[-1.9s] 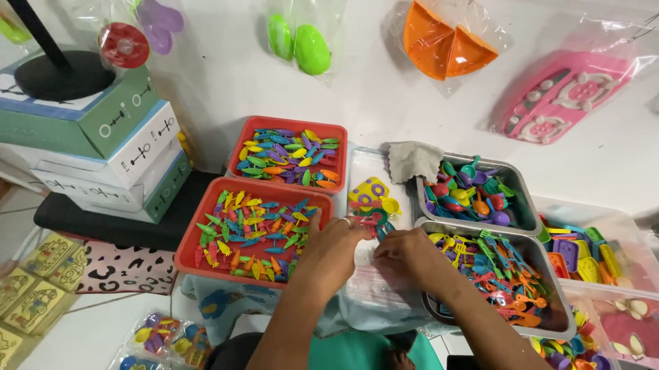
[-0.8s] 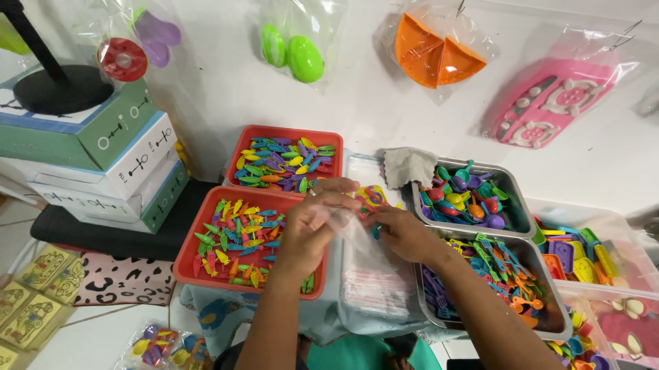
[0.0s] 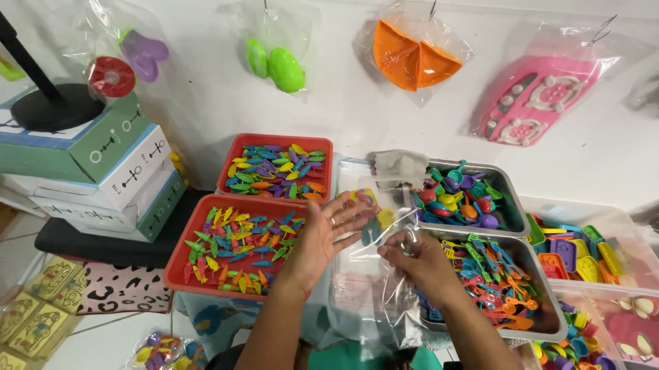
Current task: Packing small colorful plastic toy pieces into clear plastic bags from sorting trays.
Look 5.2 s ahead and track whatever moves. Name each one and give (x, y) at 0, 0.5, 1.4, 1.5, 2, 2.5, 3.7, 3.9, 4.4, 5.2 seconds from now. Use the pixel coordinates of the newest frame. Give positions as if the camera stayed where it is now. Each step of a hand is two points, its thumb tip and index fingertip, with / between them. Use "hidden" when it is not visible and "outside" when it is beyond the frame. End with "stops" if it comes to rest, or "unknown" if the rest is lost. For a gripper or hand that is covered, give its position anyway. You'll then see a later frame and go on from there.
clear plastic bag: (389, 257) (375, 242) (391, 265) (394, 267) (372, 256) (365, 258) (390, 280) stops
yellow toy stove with purple burners: (362, 199) (362, 199) (362, 199) (362, 199) (358, 195) (443, 176) (440, 232) (433, 234) (420, 241) (412, 250)
left hand: (309, 203)/(351, 193) (370, 235)/(371, 225) (379, 281)/(383, 278) (383, 285)/(387, 284) (373, 267)/(377, 265) (366, 241)/(371, 242) (399, 272)/(406, 267) (401, 273)/(408, 266) (401, 272)/(401, 261) (401, 272)/(403, 266)
right hand: (380, 250)/(388, 254) (403, 237)/(430, 208) (414, 203)/(411, 192) (388, 199)/(384, 192) (377, 205)/(362, 181) (451, 182)/(452, 171) (444, 233)/(441, 218) (437, 234)/(436, 214) (424, 239)/(429, 213) (410, 249)/(415, 227)

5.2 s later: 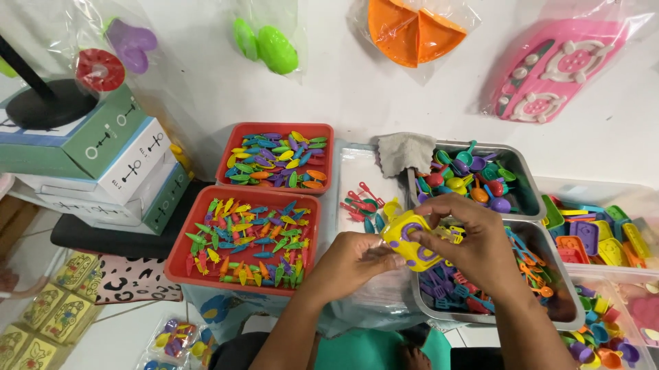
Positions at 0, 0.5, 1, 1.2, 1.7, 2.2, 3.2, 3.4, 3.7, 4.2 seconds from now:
clear plastic bag: (389, 272) (391, 270) (390, 264) (391, 259) (387, 258) (383, 253) (386, 249) stops
yellow toy stove with purple burners: (412, 241) (403, 251) (395, 248) (395, 245) (389, 247) (385, 244) (389, 244) stops
left hand: (404, 263)/(406, 255) (403, 255)/(405, 258) (395, 249)/(398, 253) (397, 244)/(402, 241) (392, 241)/(400, 231) (380, 228)/(392, 218) (380, 242)/(395, 225) (380, 246)/(392, 231) (379, 239)/(394, 227) (381, 240)/(395, 228)
right hand: (412, 238)/(417, 215) (407, 247)/(397, 220) (397, 257)/(389, 226) (401, 252)/(403, 204) (400, 253)/(404, 203) (401, 248)/(405, 209) (416, 229)/(417, 222) (414, 234)/(417, 227) (407, 238)/(411, 226) (409, 235)/(411, 232)

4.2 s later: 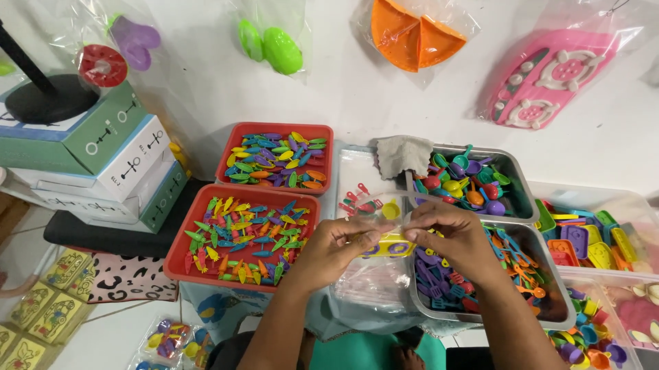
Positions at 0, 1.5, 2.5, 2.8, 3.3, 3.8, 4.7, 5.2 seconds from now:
clear plastic bag: (385, 245) (396, 207) (402, 197) (400, 199) (392, 207) (360, 242) stops
yellow toy stove with purple burners: (387, 246) (385, 247) (387, 241) (387, 243) (379, 244) (374, 300) (361, 298) (359, 299)
bunch of red toy utensils: (356, 199) (356, 199) (356, 199) (356, 199) (356, 199) hidden hidden (371, 168)
left hand: (380, 238)/(394, 226) (381, 228)/(392, 222) (377, 223)/(386, 219) (377, 222)/(389, 220) (374, 220)/(387, 217) (351, 203)/(357, 188) (342, 204)/(351, 193) (337, 198)/(345, 189)
right hand: (407, 234)/(409, 231) (410, 225)/(407, 225) (403, 230)/(400, 226) (401, 237)/(402, 231) (396, 248)/(403, 240) (378, 293)/(376, 283) (373, 183)/(377, 178) (392, 161)/(388, 151)

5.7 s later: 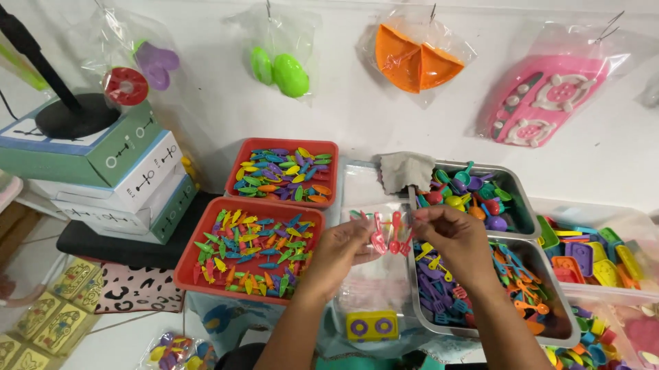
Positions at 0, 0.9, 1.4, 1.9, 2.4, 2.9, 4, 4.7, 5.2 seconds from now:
clear plastic bag: (371, 269) (384, 280) (386, 287) (386, 285) (385, 283) (384, 270) (401, 231) (418, 229) (410, 244)
yellow toy stove with purple burners: (372, 326) (376, 328) (374, 328) (372, 330) (374, 328) (376, 327) (387, 293) (391, 303) (388, 305)
bunch of red toy utensils: (392, 235) (427, 234) (430, 231) (412, 243) (400, 257) (392, 249) (398, 231) (402, 243) (402, 248)
left hand: (367, 225)/(375, 227) (395, 265)/(394, 240) (409, 284)/(417, 254) (406, 282)/(407, 268) (411, 279)/(413, 262) (398, 269)/(391, 214) (394, 287)/(408, 277) (402, 298)/(413, 283) (402, 294)/(413, 273)
right hand: (414, 227)/(413, 213) (438, 229)/(442, 209) (444, 228)/(455, 211) (427, 241)/(434, 226) (413, 243)/(409, 232) (399, 254)/(401, 241) (409, 223)/(406, 212) (419, 231)/(416, 216) (425, 222)/(423, 217)

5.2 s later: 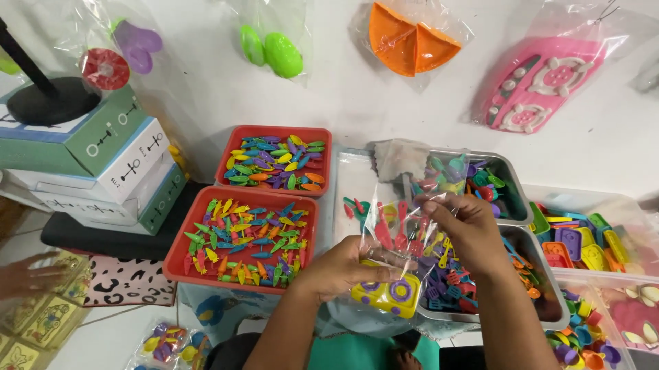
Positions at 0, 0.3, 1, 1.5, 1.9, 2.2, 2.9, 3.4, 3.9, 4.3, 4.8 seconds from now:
clear plastic bag: (407, 228) (400, 241) (398, 240) (409, 230) (407, 228) (407, 230) (404, 229) (403, 228) (401, 227) (354, 230) (359, 242)
yellow toy stove with purple burners: (385, 289) (384, 287) (382, 285) (393, 267) (388, 265) (388, 263) (384, 257) (385, 253) (393, 255) (358, 285) (362, 299)
bunch of red toy utensils: (399, 232) (396, 234) (390, 247) (402, 226) (400, 228) (399, 228) (388, 232) (390, 232) (395, 239) (363, 270) (365, 278)
left hand: (399, 278)/(409, 257) (400, 275)/(410, 253) (395, 273)/(402, 252) (395, 293)/(399, 272) (393, 295)/(398, 267) (393, 291)/(395, 268) (388, 278)/(391, 252) (391, 274)/(392, 249) (397, 268)/(399, 225) (350, 203)/(361, 193) (349, 209)/(355, 198)
right hand: (421, 206)/(419, 201) (416, 212)/(417, 212) (403, 244)/(401, 241) (395, 232)/(401, 226) (396, 238)/(407, 227) (397, 235)/(405, 228) (414, 231)/(413, 223) (416, 234)/(414, 218) (410, 223)/(403, 222) (372, 284)/(363, 265) (399, 207)/(396, 193)

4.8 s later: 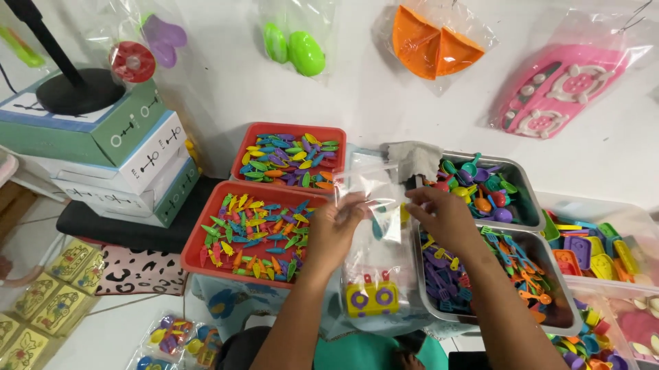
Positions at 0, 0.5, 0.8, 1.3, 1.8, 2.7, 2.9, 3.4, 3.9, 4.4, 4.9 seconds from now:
clear plastic bag: (371, 243) (368, 242) (369, 242) (379, 249) (397, 262) (396, 255) (395, 255) (407, 241) (423, 221) (424, 215) (421, 204)
yellow toy stove with purple burners: (372, 299) (371, 297) (370, 298) (375, 304) (388, 305) (389, 306) (387, 305) (393, 298) (406, 275) (402, 280) (397, 275)
bunch of red toy utensils: (376, 279) (375, 276) (375, 278) (383, 288) (399, 295) (397, 293) (397, 291) (402, 284) hidden hidden hidden
pair of small red toy fish: hidden hidden hidden (456, 196) (438, 214) (406, 224) (406, 223) (406, 235) (411, 250) (412, 233) (406, 241)
left hand: (362, 210)/(367, 199) (360, 206)/(366, 196) (361, 202)/(368, 196) (390, 219)/(396, 212) (422, 251)/(426, 239) (410, 234)/(418, 229) (412, 242)/(419, 225) (411, 259)/(423, 253) (409, 266)/(419, 262) (412, 261)/(425, 254) (409, 273)/(415, 259)
right hand: (409, 210)/(406, 195) (394, 204)/(393, 201) (382, 196)/(385, 193) (461, 208)/(465, 188) (445, 223)/(445, 209) (427, 238)/(435, 175) (416, 227)/(414, 219) (422, 234)/(414, 211) (432, 236)/(424, 198) (421, 229)/(416, 209) (417, 225)/(412, 214)

